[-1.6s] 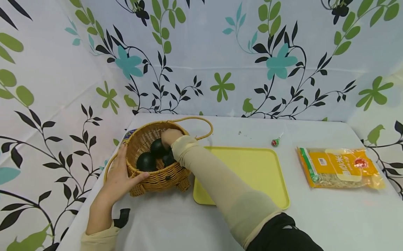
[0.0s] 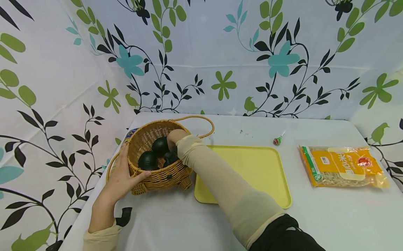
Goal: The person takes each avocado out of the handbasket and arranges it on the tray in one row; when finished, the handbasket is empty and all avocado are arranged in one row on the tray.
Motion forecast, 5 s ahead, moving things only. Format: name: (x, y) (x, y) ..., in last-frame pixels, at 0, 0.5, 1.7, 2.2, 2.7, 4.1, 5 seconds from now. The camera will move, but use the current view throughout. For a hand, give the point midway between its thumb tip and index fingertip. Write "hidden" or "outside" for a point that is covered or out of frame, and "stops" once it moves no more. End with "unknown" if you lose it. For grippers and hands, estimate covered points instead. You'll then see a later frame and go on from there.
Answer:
dark green avocado: hidden hidden (163, 136) (172, 127) (189, 118) (257, 119) (278, 132)
right hand: (171, 150) (169, 149) (157, 138) (167, 127) (182, 120) (248, 119) (269, 130)

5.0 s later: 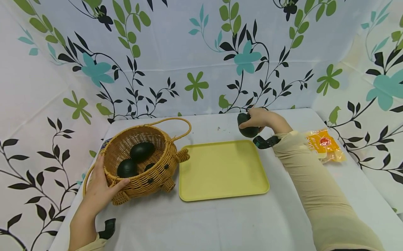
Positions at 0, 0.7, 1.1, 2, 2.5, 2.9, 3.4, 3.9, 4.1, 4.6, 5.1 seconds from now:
dark green avocado: (248, 125) (249, 129) (250, 130) (251, 143) (252, 146) (251, 146) (251, 146) (250, 145) stops
right hand: (240, 125) (241, 129) (241, 130) (242, 141) (242, 143) (242, 144) (241, 143) (242, 141) (242, 139) (244, 135) (243, 133)

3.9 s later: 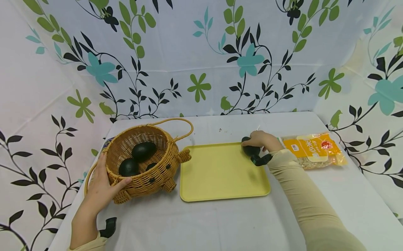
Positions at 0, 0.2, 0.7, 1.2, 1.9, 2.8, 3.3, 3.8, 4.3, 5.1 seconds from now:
right hand: (243, 142) (244, 141) (246, 136) (244, 135) (213, 124) (153, 126) (142, 134) (141, 135) (141, 139) (141, 154)

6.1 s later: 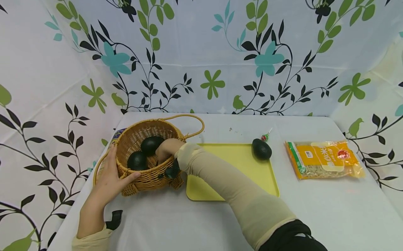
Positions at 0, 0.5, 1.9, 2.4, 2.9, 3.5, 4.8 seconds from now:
dark green avocado: (157, 161) (156, 161) (184, 104) (224, 108) (240, 130) (241, 142) (244, 146)
right hand: (159, 166) (154, 162) (181, 104) (221, 108) (235, 128) (236, 140) (240, 145)

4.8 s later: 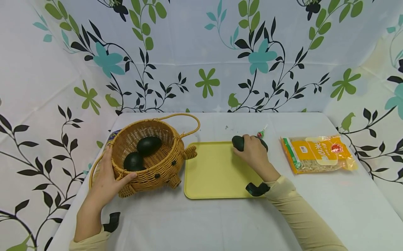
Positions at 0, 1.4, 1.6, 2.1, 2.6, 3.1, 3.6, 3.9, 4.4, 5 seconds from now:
dark green avocado: (239, 143) (237, 145) (237, 147) (223, 148) (223, 148) (223, 148) (223, 148) (223, 148) hidden hidden
right hand: (236, 143) (234, 143) (235, 141) (235, 134) (235, 132) (228, 119) (210, 110) (196, 107) (167, 108) (153, 109)

